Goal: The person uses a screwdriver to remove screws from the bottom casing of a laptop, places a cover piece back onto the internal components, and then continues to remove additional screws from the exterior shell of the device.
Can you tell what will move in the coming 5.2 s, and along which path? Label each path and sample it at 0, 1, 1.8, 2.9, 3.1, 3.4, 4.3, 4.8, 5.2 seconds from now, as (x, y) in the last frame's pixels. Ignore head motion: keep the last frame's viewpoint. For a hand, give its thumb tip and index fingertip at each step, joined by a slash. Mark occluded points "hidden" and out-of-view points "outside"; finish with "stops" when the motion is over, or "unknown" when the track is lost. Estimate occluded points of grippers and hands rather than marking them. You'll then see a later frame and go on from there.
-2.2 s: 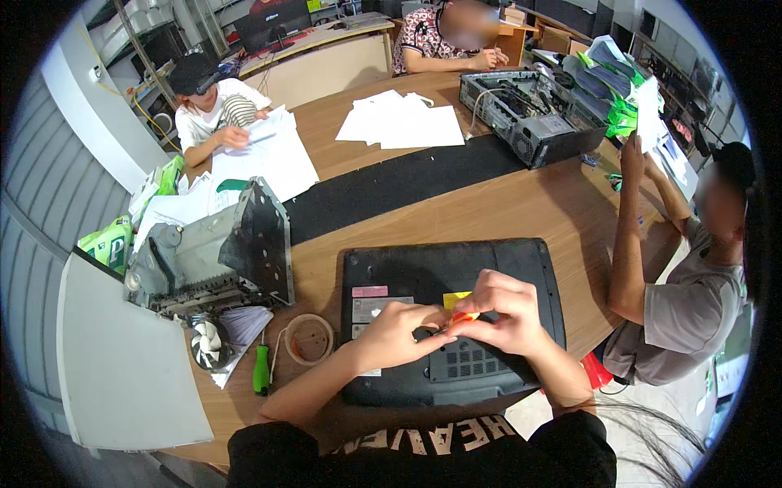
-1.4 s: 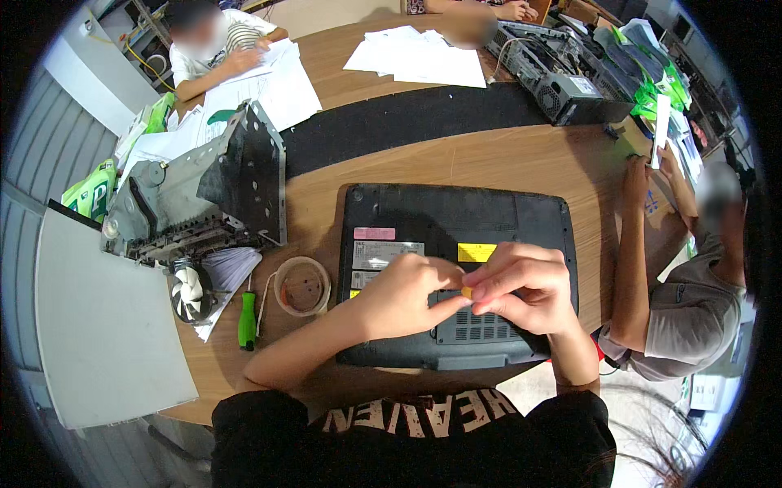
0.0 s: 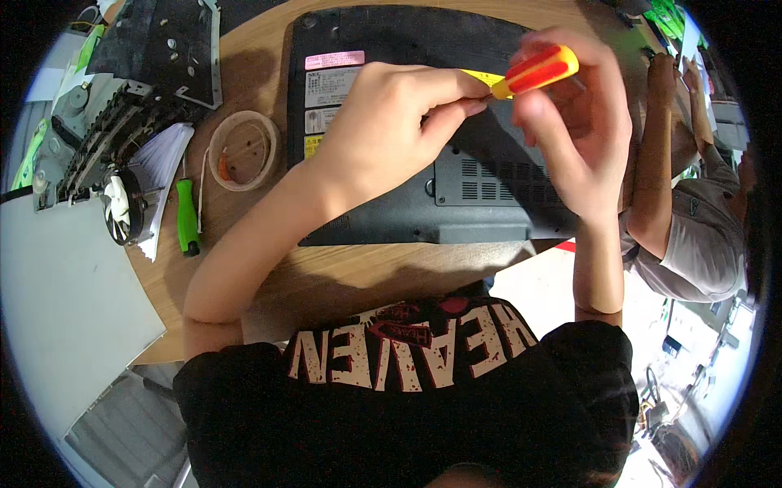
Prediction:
red and yellow screwdriver: (503, 88) (572, 39) (676, 109) (677, 121) (455, 35) (262, 83) (497, 70) (556, 171) (553, 168)
small black screw: hidden hidden hidden hidden hidden (224, 142) (368, 120) (438, 174) (405, 171)
left hand: (466, 110)/(478, 94) (433, 254)/(452, 184) (423, 233)/(439, 204) (437, 223)/(458, 189) (442, 224)/(459, 190) (448, 226)/(455, 191) (431, 228)/(421, 221) (384, 177)/(435, 190) (388, 162)/(402, 190)
right hand: (506, 106)/(538, 50) outside unknown

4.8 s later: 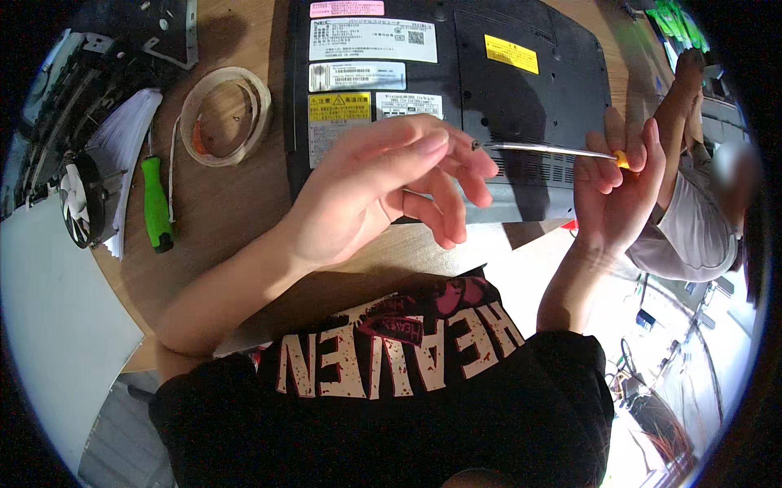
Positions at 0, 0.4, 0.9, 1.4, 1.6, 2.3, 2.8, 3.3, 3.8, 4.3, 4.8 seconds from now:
red and yellow screwdriver: (586, 154) (588, 152) (586, 166) (598, 225) (579, 265) (583, 282) (616, 272) (593, 239) (584, 223) (582, 219) (583, 215)
small black screw: (477, 146) (452, 142) (455, 157) (449, 146) (454, 143) (484, 170) (517, 181) (492, 187) (482, 180) (480, 175) (475, 172)
left hand: (432, 148)/(483, 166) (434, 129)/(444, 164) (447, 143)/(445, 171) (439, 132)/(447, 152) (442, 133)/(450, 147) (452, 148)/(460, 168) (448, 180)/(474, 165) (415, 168)/(454, 162) (415, 153)/(447, 157) (409, 156)/(450, 159) (419, 161)/(452, 161)
right hand: (653, 126)/(638, 167) (653, 120)/(635, 166) (660, 137)/(633, 185) (685, 243)/(644, 237) (591, 352)/(615, 309) (594, 363)/(616, 327) (656, 307)/(642, 314) (660, 250)/(628, 243) (662, 228)/(622, 231) (658, 230)/(616, 225) (669, 278)/(629, 207)

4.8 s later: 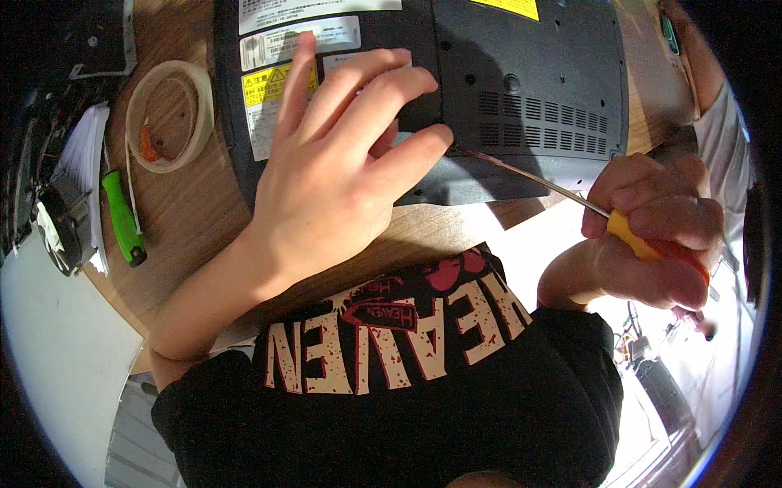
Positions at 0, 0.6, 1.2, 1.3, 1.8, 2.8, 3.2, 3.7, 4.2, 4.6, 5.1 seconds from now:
red and yellow screwdriver: (599, 211) (614, 195) (622, 199) (614, 216) (614, 223) (625, 172) (624, 148) (611, 102) (574, 115) (587, 165) (560, 179)
small black screw: (457, 149) (471, 158) (485, 184) (493, 192) (492, 212) (624, 284) (664, 312) (657, 290) (665, 288) hidden hidden
left hand: (387, 136)/(430, 131) (400, 147)/(438, 135) (399, 150)/(433, 137) (398, 151)/(430, 136) (389, 149)/(438, 138) (515, 179)/(538, 147) (526, 141)/(536, 97) (469, 145)/(513, 78) (453, 114)/(472, 54) (487, 163)/(512, 102) (472, 163)/(490, 125)
right hand: (693, 314)/(658, 208) (703, 274)/(688, 114) (652, 267)/(681, 161) (606, 300)/(660, 184) (598, 277)/(666, 197) (685, 302)/(712, 215) (652, 339)/(704, 230) (641, 313)/(695, 224) (663, 291)/(717, 210) (645, 279)/(718, 231) (610, 259)/(715, 247)

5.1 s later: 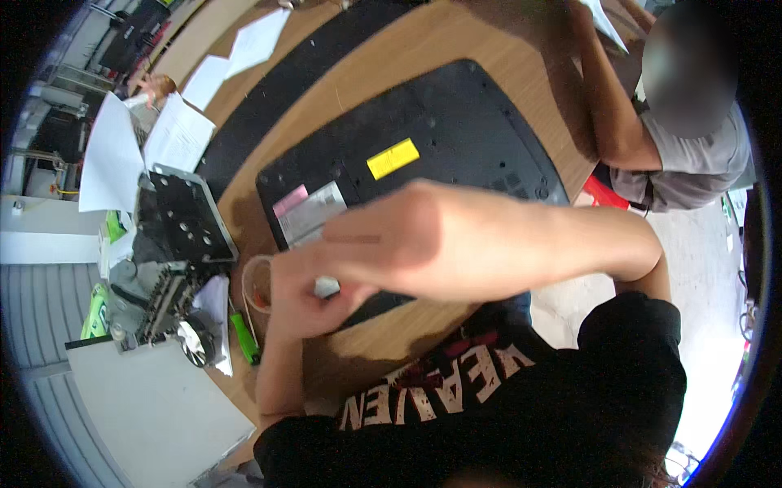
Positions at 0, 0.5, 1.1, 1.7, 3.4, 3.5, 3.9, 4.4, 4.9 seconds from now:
red and yellow screwdriver: (356, 269) (365, 275) (365, 279) (365, 283) (372, 286) (370, 283) hidden hidden hidden
left hand: (370, 274)/(362, 257) (381, 275)/(373, 257) (394, 280)/(371, 249) (380, 268)/(375, 254) (374, 269)/(371, 253) (374, 268)/(369, 252) (372, 267)/(364, 258) (394, 278)/(384, 257) (382, 264)/(381, 246)
right hand: (359, 286)/(322, 269) (358, 304)/(343, 263) (368, 277)/(355, 251) (355, 322)/(350, 288) (391, 299)/(366, 278) (389, 302)/(370, 280) (373, 268)/(364, 243) (380, 268)/(392, 244) (373, 287)/(350, 261)

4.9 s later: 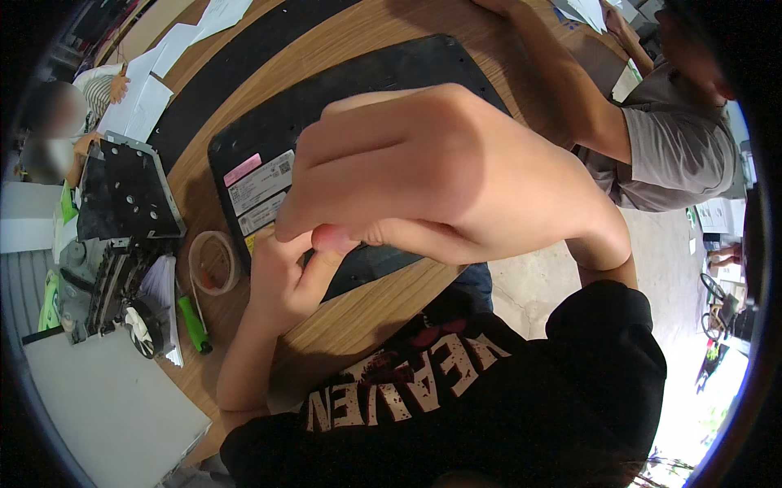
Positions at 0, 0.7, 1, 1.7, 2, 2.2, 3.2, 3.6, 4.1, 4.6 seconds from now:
red and yellow screwdriver: hidden (309, 232) (313, 248) (336, 278) (331, 293) (341, 311) (327, 242) (320, 203) hidden hidden
left hand: (338, 240)/(337, 220) (333, 240)/(344, 232) (336, 246)/(348, 237) (352, 261)/(363, 248) (355, 265)/(362, 230) (360, 282)/(360, 255) (334, 245)/(332, 225) (348, 232)/(339, 208) (331, 244)/(336, 218) (331, 274)/(322, 253)
right hand: (332, 259)/(305, 226) (483, 38)/(476, 23) (479, 31)/(474, 20) (360, 270)/(314, 239) (345, 302)/(323, 271) (356, 319)/(326, 289) (345, 244)/(297, 222) (336, 248)/(303, 232) (324, 248)/(318, 239) (324, 284)/(310, 254)

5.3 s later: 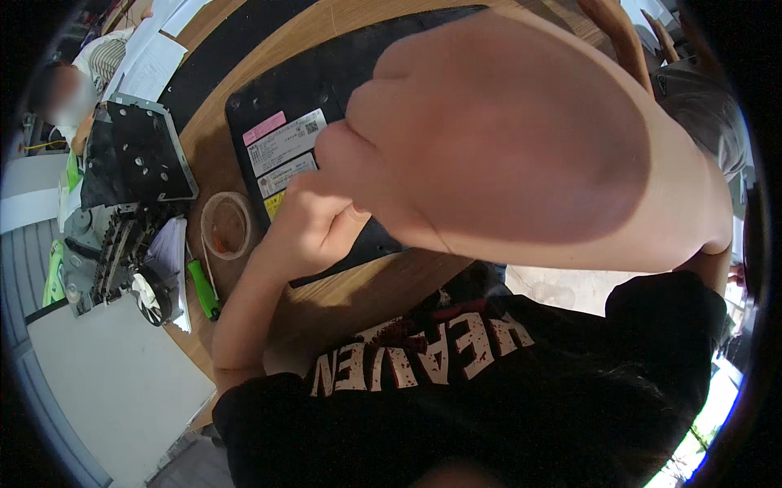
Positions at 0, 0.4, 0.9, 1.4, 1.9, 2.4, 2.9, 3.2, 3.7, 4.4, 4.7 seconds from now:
red and yellow screwdriver: hidden hidden (403, 146) (613, 153) (624, 196) (616, 181) (595, 182) (585, 187) (596, 197) (594, 208) (604, 200)
small black screw: hidden hidden hidden hidden hidden hidden hidden (494, 220) (493, 218) (499, 209) (506, 207)
left hand: (368, 200)/(366, 204) (364, 211)/(373, 195) (203, 239)/(200, 225) (216, 244)/(211, 238) (280, 204)/(284, 203) (455, 182)/(461, 179) (501, 197)/(515, 167) (497, 205)/(506, 181) (492, 205)/(499, 192) (487, 198)/(491, 190) (486, 185)/(493, 182)
right hand: (372, 200)/(356, 162) (379, 204)/(375, 163) (447, 149)/(455, 85) (687, 163)/(659, 121) (672, 183)/(646, 160) (623, 183)/(632, 163) (633, 176)/(614, 142) (623, 179)/(605, 151) (634, 201)/(614, 167) (627, 218)/(608, 188) (648, 216)/(632, 180)

